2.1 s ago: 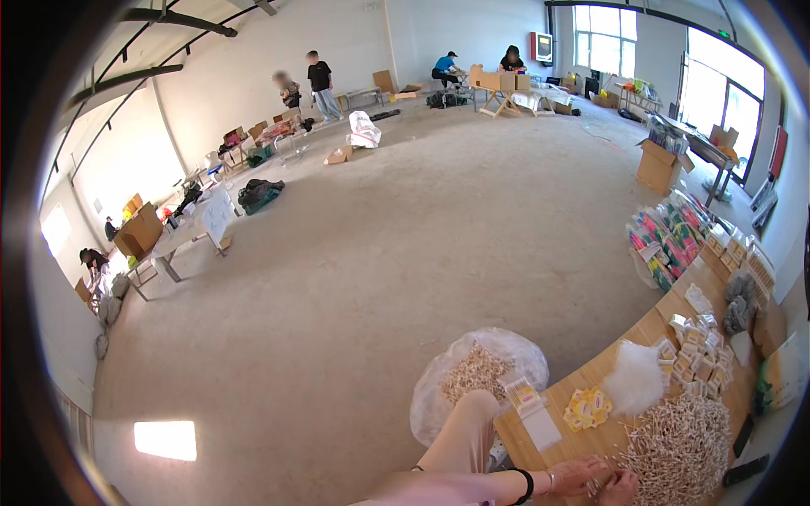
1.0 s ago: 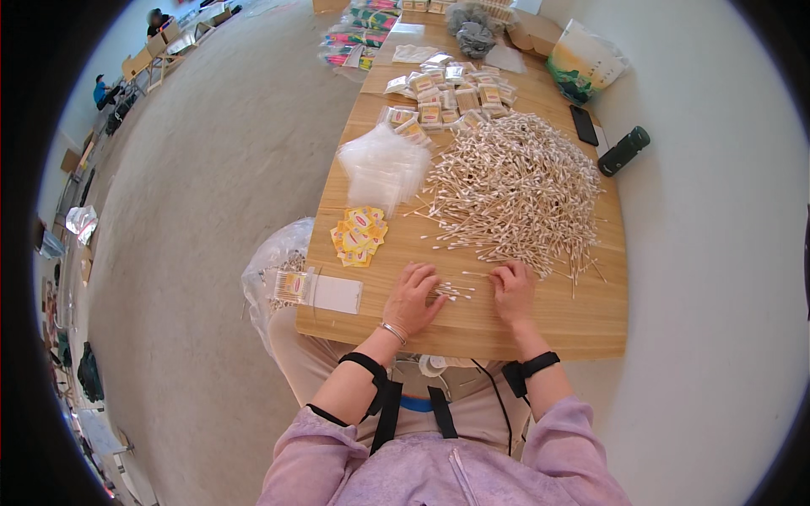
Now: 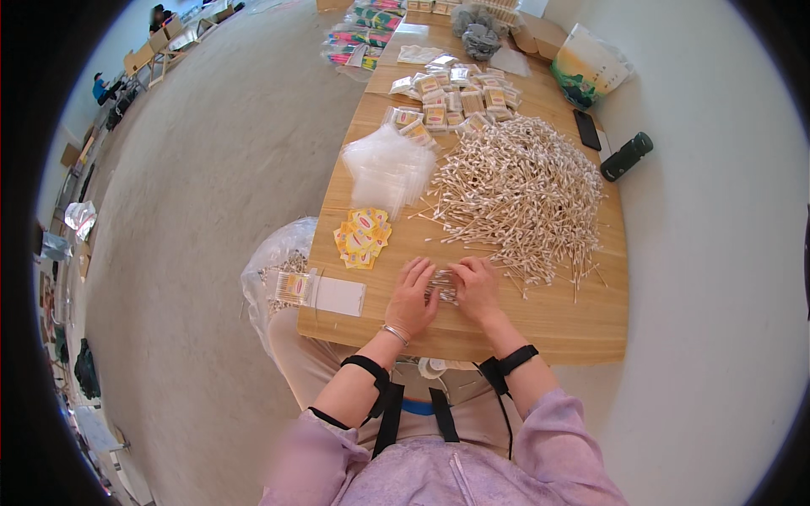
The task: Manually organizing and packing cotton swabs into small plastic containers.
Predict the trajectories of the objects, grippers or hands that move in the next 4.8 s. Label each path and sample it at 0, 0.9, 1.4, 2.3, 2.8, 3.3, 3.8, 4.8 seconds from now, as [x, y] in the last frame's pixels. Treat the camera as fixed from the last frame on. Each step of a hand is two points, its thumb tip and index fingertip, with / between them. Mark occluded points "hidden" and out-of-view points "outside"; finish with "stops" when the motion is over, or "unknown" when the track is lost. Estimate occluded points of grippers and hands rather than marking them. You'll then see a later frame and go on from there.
small bunch of cotton swabs: [443, 286] [452, 291] [443, 290] [425, 292] [424, 289] [422, 293] [420, 295] [434, 293]
left hand: [436, 290]/[431, 263] [446, 298]/[444, 274] [439, 296]/[436, 268] [402, 272]/[408, 258] unknown
right hand: [451, 279]/[450, 273] [467, 279]/[467, 275] [458, 277]/[454, 272] [419, 318]/[439, 278] [417, 320]/[435, 276] [436, 299]/[432, 273] [416, 319]/[433, 275] [458, 287]/[457, 267]

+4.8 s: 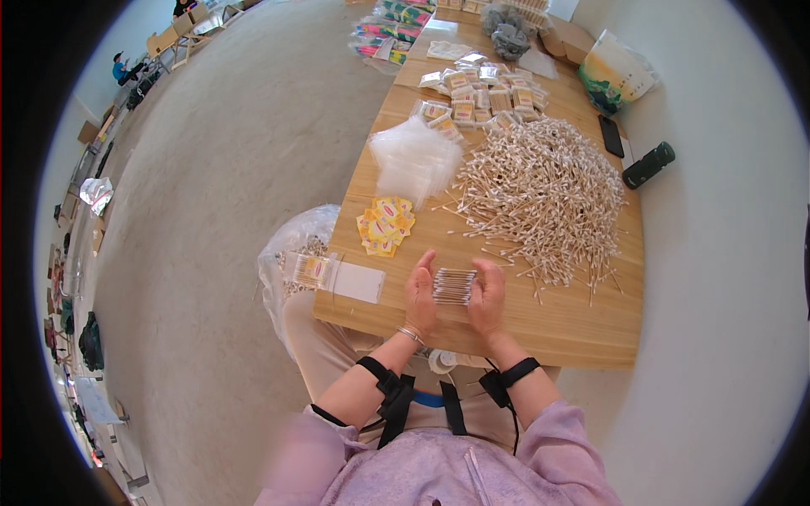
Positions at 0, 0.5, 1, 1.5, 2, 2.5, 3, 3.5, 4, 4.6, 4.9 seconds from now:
small bunch of cotton swabs: [453, 286] [452, 288] [454, 293] [446, 293] [440, 292] [438, 291] [437, 290] stops
right hand: [477, 281]/[478, 261] [471, 277]/[469, 265] [482, 278]/[480, 262] [467, 281]/[464, 262] [436, 313]/[460, 276] [424, 329]/[454, 278] unknown

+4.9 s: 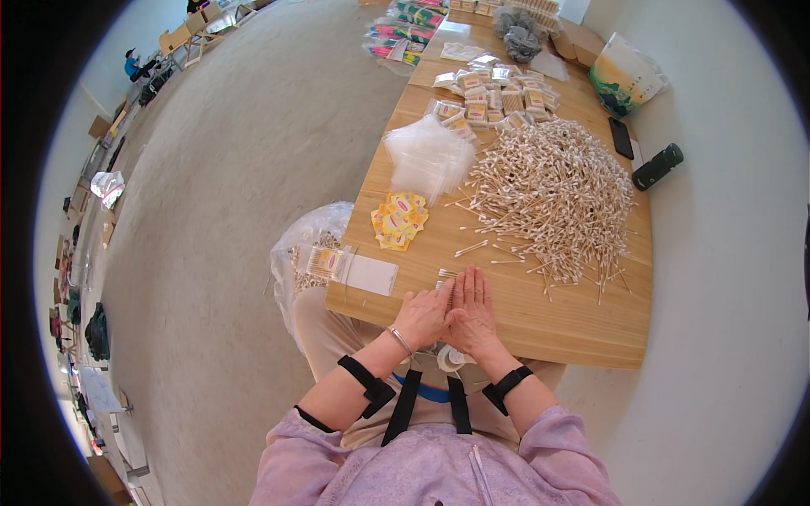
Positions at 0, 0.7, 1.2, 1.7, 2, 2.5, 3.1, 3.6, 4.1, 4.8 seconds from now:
small bunch of cotton swabs: [448, 280] [450, 289] [444, 290] [395, 280] [396, 279] [390, 280] [364, 272] [354, 273] hidden hidden
clear swab packet with yellow label: [324, 262] [324, 262] [324, 262] [324, 262] [324, 262] [324, 262] [337, 260] [346, 266] [344, 265] [328, 260]
left hand: [460, 315]/[449, 277] [445, 306]/[446, 273] [429, 272]/[431, 254] [377, 258]/[390, 245] [376, 258]/[389, 246] [370, 258]/[385, 246] [343, 253]/[339, 235] [334, 249]/[343, 242] [332, 249]/[341, 240] [313, 236]/[341, 235]
right hand: [439, 318]/[463, 274] [431, 327]/[462, 280] [431, 323]/[457, 283] [385, 311]/[409, 271] [386, 307]/[412, 268] [381, 313]/[402, 272] [358, 306]/[380, 264] [345, 303]/[368, 260] unknown

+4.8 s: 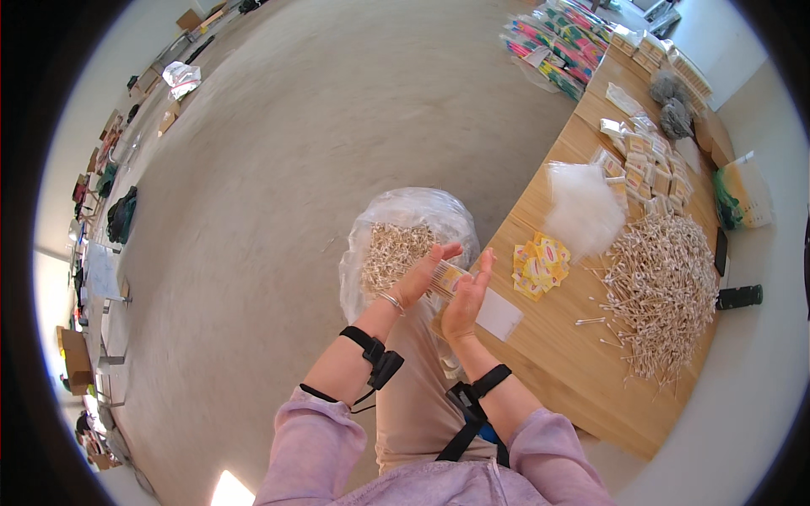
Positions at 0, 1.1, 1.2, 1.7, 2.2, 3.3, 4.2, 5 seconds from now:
small bunch of cotton swabs: hidden [565, 329] [564, 337] [569, 350] [568, 350] [562, 345] [577, 348] [562, 343]
left hand: [437, 242]/[458, 246] [552, 338]/[564, 327] [556, 339]/[566, 332] [559, 348]/[561, 345] [563, 352]/[565, 348] [563, 342]/[568, 333] [566, 348]/[576, 329] [567, 346]/[574, 324]
right hand: [468, 275]/[486, 253] [572, 337]/[573, 332] [566, 346]/[570, 340] [607, 350]/[613, 346] [579, 347]/[586, 344] [578, 339]/[579, 337] [592, 343]/[594, 337] [578, 335]/[575, 331]

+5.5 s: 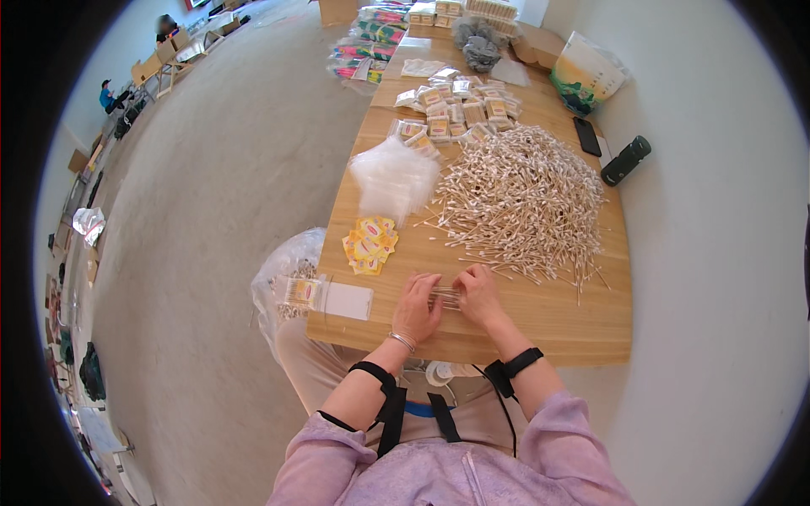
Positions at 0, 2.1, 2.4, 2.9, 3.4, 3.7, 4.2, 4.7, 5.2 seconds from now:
small bunch of cotton swabs: [445, 297] [431, 294] [433, 296] [435, 295] [428, 294] stops
left hand: [438, 298]/[437, 278] [398, 272]/[407, 258] [406, 273]/[417, 260] [399, 274]/[412, 260] [409, 293]/[412, 276] [432, 343]/[428, 311] [438, 340]/[430, 303] [414, 312]/[410, 299] [411, 303]/[408, 302]
right hand: [461, 289]/[453, 280] [445, 286]/[448, 267] [452, 282]/[448, 269] [444, 300]/[459, 270] [416, 330]/[443, 283] [419, 330]/[443, 282] [422, 328]/[443, 283] [414, 332]/[443, 282] unknown

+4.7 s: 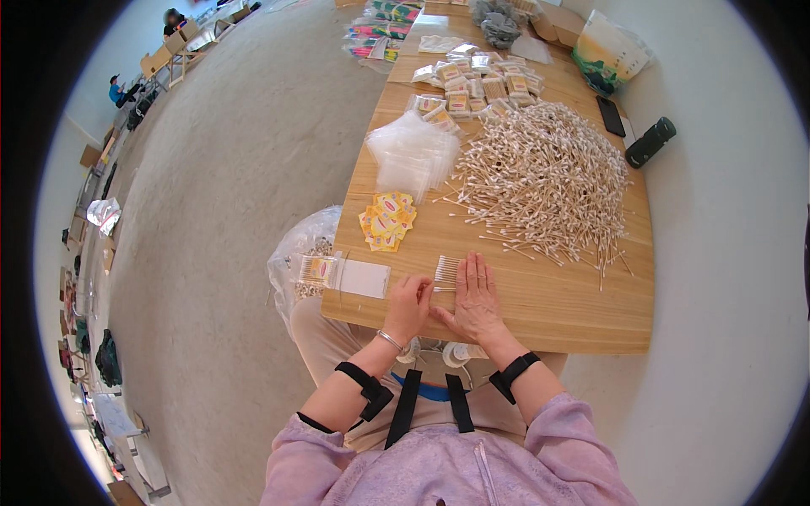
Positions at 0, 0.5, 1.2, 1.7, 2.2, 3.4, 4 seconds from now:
left hand: [435, 290]/[430, 276] [431, 281]/[428, 279] [431, 283]/[428, 280] [430, 279]/[427, 278] [426, 368]/[427, 362] [451, 307]/[450, 280] [458, 306]/[448, 272]

